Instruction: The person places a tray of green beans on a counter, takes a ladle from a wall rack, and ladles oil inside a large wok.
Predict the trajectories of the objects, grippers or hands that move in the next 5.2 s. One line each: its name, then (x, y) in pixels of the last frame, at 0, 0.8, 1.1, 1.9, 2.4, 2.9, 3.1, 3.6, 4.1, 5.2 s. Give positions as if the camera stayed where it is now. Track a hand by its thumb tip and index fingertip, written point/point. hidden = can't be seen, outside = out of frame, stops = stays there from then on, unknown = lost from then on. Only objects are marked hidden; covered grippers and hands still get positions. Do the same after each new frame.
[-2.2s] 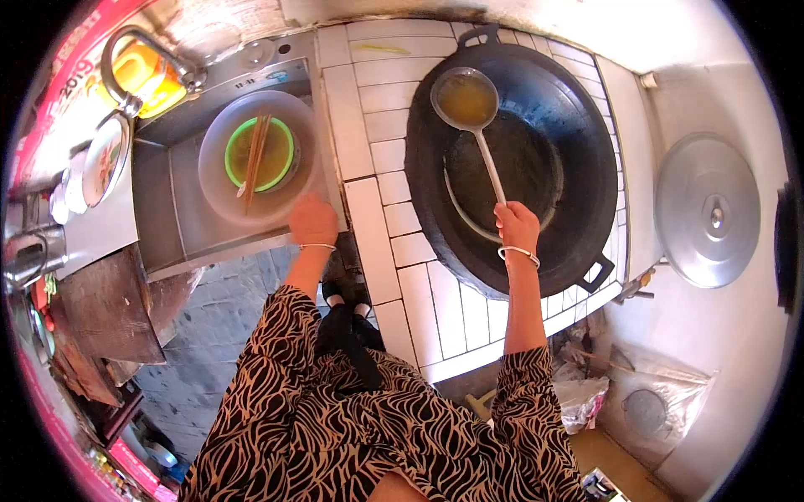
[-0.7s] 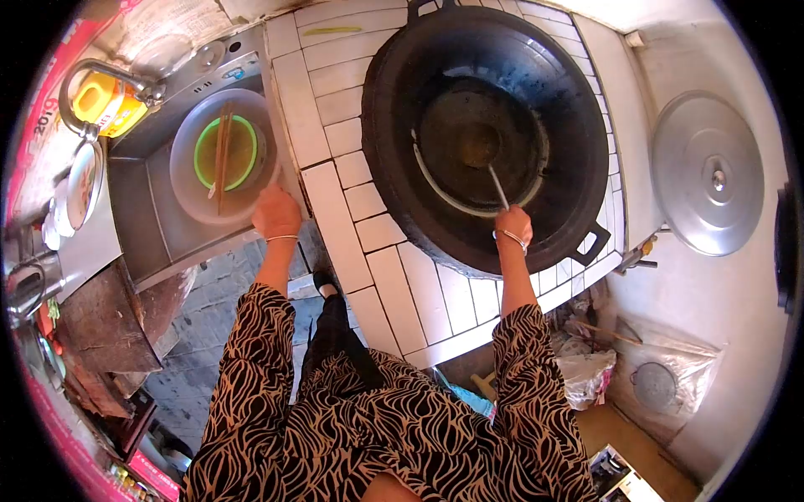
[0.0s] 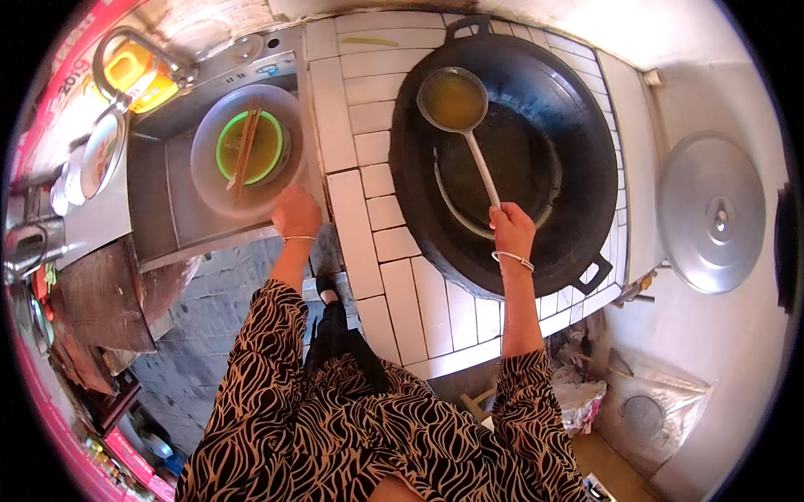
long-handled metal ladle: (462, 118) (450, 83) (520, 176) (478, 134) (351, 107) (435, 77) (509, 148) (492, 171) (469, 123) (506, 137)
right hand: (495, 208)/(494, 211) (481, 187)/(487, 187) (531, 235)/(534, 239) (500, 215)/(500, 216) (428, 185)/(434, 186) (475, 183)/(482, 180) (525, 221)/(530, 226) (511, 229)/(513, 231) (498, 213)/(496, 214) (519, 218)/(523, 219)

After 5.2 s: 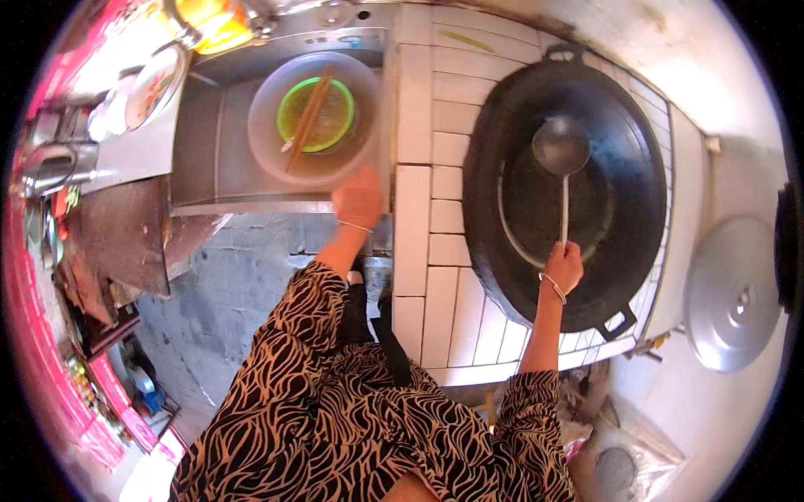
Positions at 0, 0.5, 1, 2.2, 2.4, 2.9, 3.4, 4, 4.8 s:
long-handled metal ladle: (564, 163) (549, 195) (537, 146) (560, 164) (564, 203) (533, 174) (496, 111) (462, 85) (554, 194)
left hand: (371, 181)/(366, 181) (368, 174)/(364, 174) (368, 175)/(363, 177) (369, 176)/(365, 179) (368, 175)/(364, 177) (367, 169)/(362, 170) (367, 180)/(366, 175) (316, 192)/(322, 199) (305, 188)/(314, 199)
right hand: (560, 242)/(563, 244) (551, 256)/(553, 258) (543, 235)/(541, 235) (560, 240)/(565, 240) (564, 260)/(566, 264) (538, 242)/(537, 244) (526, 211)/(525, 208) (503, 194)/(509, 191) (552, 251)/(553, 253)

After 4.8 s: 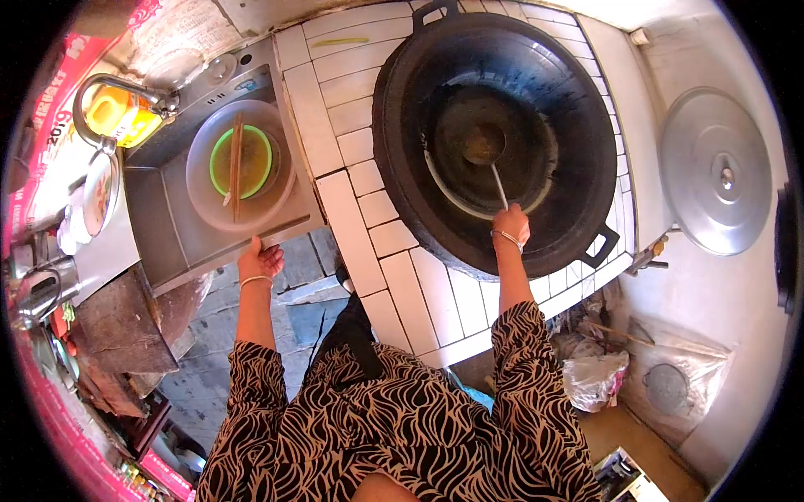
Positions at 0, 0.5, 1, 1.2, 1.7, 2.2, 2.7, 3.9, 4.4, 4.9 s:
long-handled metal ladle: (487, 154) (450, 113) (331, 113) (309, 116) (473, 126) (488, 158) (452, 116) (490, 145) (483, 156) (434, 102)
right hand: (505, 211)/(508, 212) (478, 192)/(479, 191) (409, 180)/(415, 178) (385, 177)/(392, 178) (500, 195)/(505, 200) (507, 213)/(510, 215) (479, 194)/(479, 196) (510, 208)/(515, 213) (503, 212)/(507, 213) (471, 188)/(471, 187)

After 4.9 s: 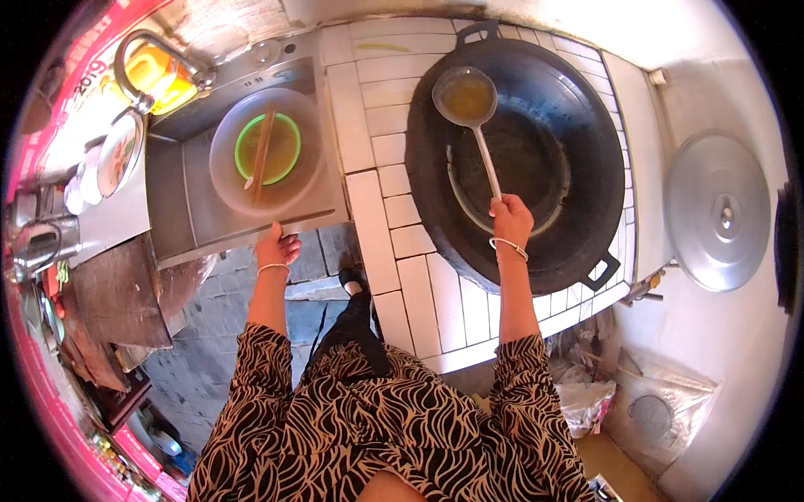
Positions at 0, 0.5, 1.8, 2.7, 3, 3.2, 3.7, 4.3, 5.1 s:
long-handled metal ladle: (471, 113) (353, 105) (491, 157) (362, 98) (479, 103) (524, 164) (507, 171) (453, 102) (473, 99)
right hand: (496, 200)/(496, 199) (422, 178)/(431, 177) (499, 220)/(501, 222) (431, 179)/(439, 180) (499, 193)/(503, 194) (532, 227)/(533, 232) (518, 227)/(520, 230) (485, 194)/(484, 195) (496, 191)/(502, 192)

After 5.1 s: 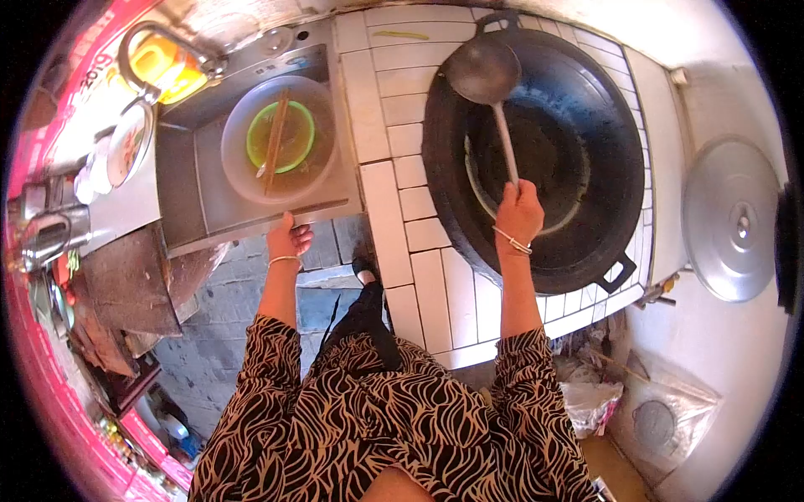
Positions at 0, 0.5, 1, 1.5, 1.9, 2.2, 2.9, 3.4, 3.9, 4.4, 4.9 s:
long-handled metal ladle: (490, 90) (552, 180) (499, 130) (417, 91) (387, 80) (526, 128) (507, 153) (464, 91) (381, 80) (551, 173) (511, 152)
right hand: (512, 184)/(518, 185) (555, 232)/(556, 235) (511, 205)/(510, 207) (472, 181)/(477, 180) (455, 174)/(463, 171) (536, 206)/(540, 208) (515, 213)/(514, 214) (498, 187)/(499, 185) (450, 170)/(455, 168) (556, 229)/(558, 234) (516, 213)/(518, 214)

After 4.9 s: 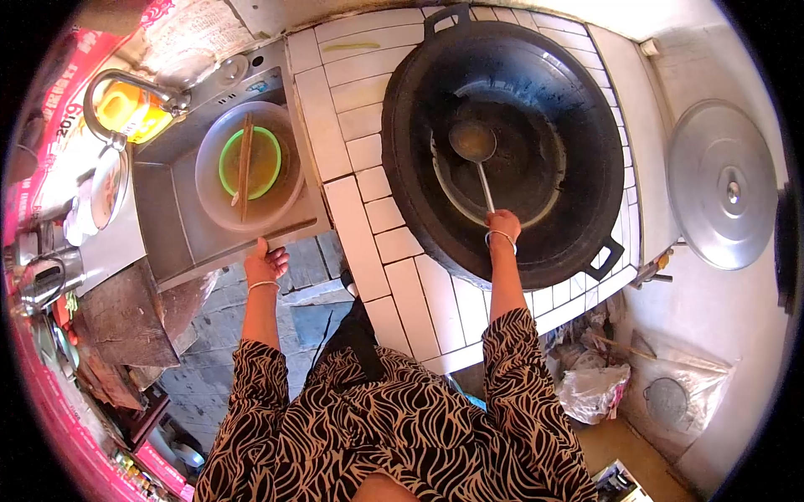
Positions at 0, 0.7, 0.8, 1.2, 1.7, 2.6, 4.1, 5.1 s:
long-handled metal ladle: (476, 152) (340, 103) (315, 111) (460, 102) (516, 170) (367, 94) (465, 130) (465, 100)
right hand: (488, 213)/(491, 213) (412, 185)/(420, 179) (396, 183)/(402, 181) (486, 190)/(492, 187) (526, 223)/(529, 227) (431, 183)/(436, 177) (478, 205)/(479, 205) (485, 190)/(490, 190)

